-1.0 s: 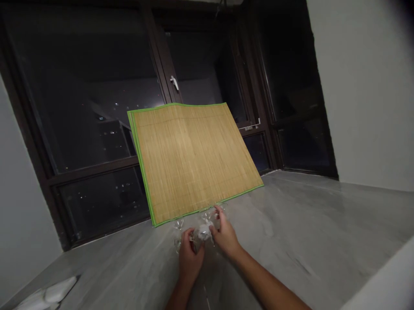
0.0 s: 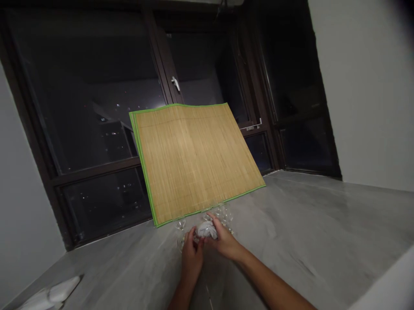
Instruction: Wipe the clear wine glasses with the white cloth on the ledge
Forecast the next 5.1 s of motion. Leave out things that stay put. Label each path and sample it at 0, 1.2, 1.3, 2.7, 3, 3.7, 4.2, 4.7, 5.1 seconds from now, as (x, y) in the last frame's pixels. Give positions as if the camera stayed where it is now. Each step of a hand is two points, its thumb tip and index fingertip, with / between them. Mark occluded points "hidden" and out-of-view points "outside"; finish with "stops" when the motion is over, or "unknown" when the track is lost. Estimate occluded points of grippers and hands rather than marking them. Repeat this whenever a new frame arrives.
white cloth: (206, 230) (224, 210) (224, 210) (208, 249) (210, 249) (206, 250) (206, 243) (205, 231) (211, 224)
clear wine glass: (197, 236) (196, 233) (200, 232) (209, 223) (209, 223) (209, 223) hidden hidden hidden
clear wine glass: (181, 225) (181, 225) (181, 225) (181, 225) (181, 225) (182, 230) (194, 232) (195, 236) (193, 237)
left hand: (201, 236)/(196, 228) (203, 234)/(196, 229) (206, 234)/(199, 228) (180, 239)/(173, 234) (181, 239)/(175, 233) (187, 236)/(183, 232) (195, 237)/(189, 229) (201, 247)/(202, 235) (196, 244)/(192, 229)
right hand: (206, 240)/(206, 213) (229, 209)/(231, 202) (231, 207)/(233, 201) (212, 243)/(205, 235) (218, 245)/(210, 236) (205, 251)/(208, 241) (207, 245)/(205, 234) (207, 232)/(203, 223) (212, 226)/(209, 218)

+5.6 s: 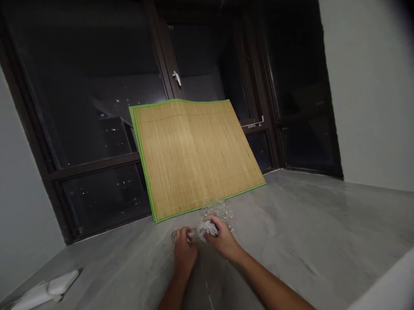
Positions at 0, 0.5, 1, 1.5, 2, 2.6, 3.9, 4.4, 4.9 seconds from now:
right hand: (207, 235)/(204, 224) (204, 232)/(203, 224) (211, 226)/(210, 219) (205, 230)/(206, 224) (209, 221)/(211, 216) (205, 232)/(203, 227) (211, 222)/(212, 214) (212, 228)/(209, 214) (209, 233)/(203, 218)

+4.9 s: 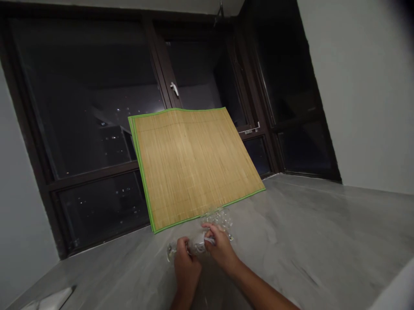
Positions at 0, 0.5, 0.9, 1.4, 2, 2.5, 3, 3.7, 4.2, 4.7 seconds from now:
white cloth: (204, 240) (205, 237) (202, 240) (196, 244) (205, 240) (248, 207) (245, 214) (243, 218) stops
clear wine glass: (192, 246) (191, 245) (190, 246) (189, 245) (195, 244) (206, 241) (216, 246) (219, 248) (221, 244) (220, 244)
left hand: (190, 252)/(191, 241) (189, 249)/(189, 239) (189, 250)/(187, 239) (193, 248)/(192, 239) (196, 249)/(196, 241) (213, 244)/(211, 241) (226, 251)/(222, 246) (229, 268)/(229, 248) (235, 261)/(232, 238) (229, 259)/(227, 239)
right hand: (209, 243)/(201, 227) (206, 241)/(208, 219) (204, 244)/(203, 226) (200, 252)/(195, 230) (202, 238)/(206, 224) (254, 203)/(257, 200) (251, 212)/(254, 206) (250, 214)/(253, 209) stops

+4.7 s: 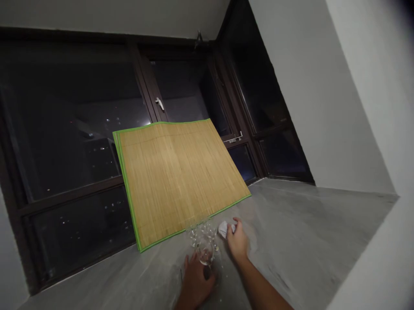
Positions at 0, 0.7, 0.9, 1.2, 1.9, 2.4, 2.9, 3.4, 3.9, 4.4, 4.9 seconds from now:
clear wine glass: (205, 257) (206, 258) (206, 257) (206, 264) (204, 257) (206, 254) (204, 256) (203, 255) (199, 273) outside (144, 283)
bunch of clear wine glasses: (197, 239) (197, 239) (197, 239) (197, 239) (197, 242) (198, 240) (196, 242) (195, 242) (195, 254) (169, 292) (145, 269)
left hand: (214, 273)/(212, 252) (212, 271)/(208, 266) (212, 269)/(204, 263) (216, 272)/(205, 257) (214, 266)/(207, 249) (215, 267)/(208, 251) (213, 268)/(208, 251) (214, 270)/(207, 249) (210, 291)/(209, 264) outside (156, 298)/(161, 275)

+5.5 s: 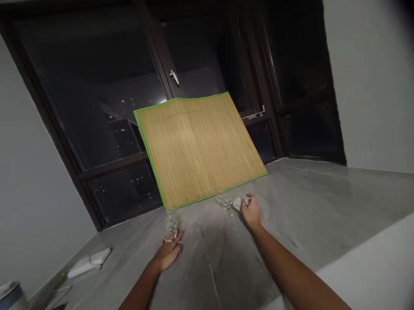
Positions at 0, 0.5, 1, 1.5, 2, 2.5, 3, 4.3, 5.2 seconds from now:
clear wine glass: (171, 235) (169, 236) (167, 240) (166, 241) stops
pair of clear wine glasses: (225, 202) (225, 202) (225, 202) (225, 202) (225, 202) (225, 202) (225, 201) (185, 223) (183, 221)
left hand: (181, 244)/(183, 231) (178, 244)/(179, 229) (175, 248)/(176, 236) (172, 250)/(174, 238) (168, 252)/(170, 244) (174, 271)/(176, 271) (235, 215)/(227, 205) (194, 233)/(192, 224) (189, 230)/(190, 223)

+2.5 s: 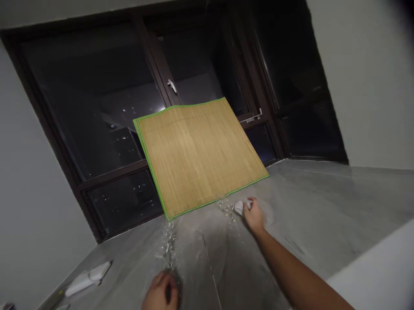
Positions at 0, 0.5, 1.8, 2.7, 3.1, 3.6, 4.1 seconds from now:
white cloth: (241, 208) (242, 205) (242, 207) (238, 211) (236, 209) (234, 214) (235, 213)
pair of clear wine glasses: (226, 208) (227, 206) (187, 231) (185, 229) (182, 228) stops
left hand: (177, 283)/(179, 283) (238, 221)/(229, 211) (196, 242)/(194, 231) (192, 238)/(192, 231) (188, 239)/(189, 232) (188, 238)/(190, 234) (188, 238)/(186, 231)
right hand: (246, 202)/(249, 199) (249, 201)/(252, 198) (248, 202)/(251, 199) (245, 207)/(244, 199) (234, 213)/(238, 201) (241, 215)/(236, 200) (241, 216)/(235, 200)

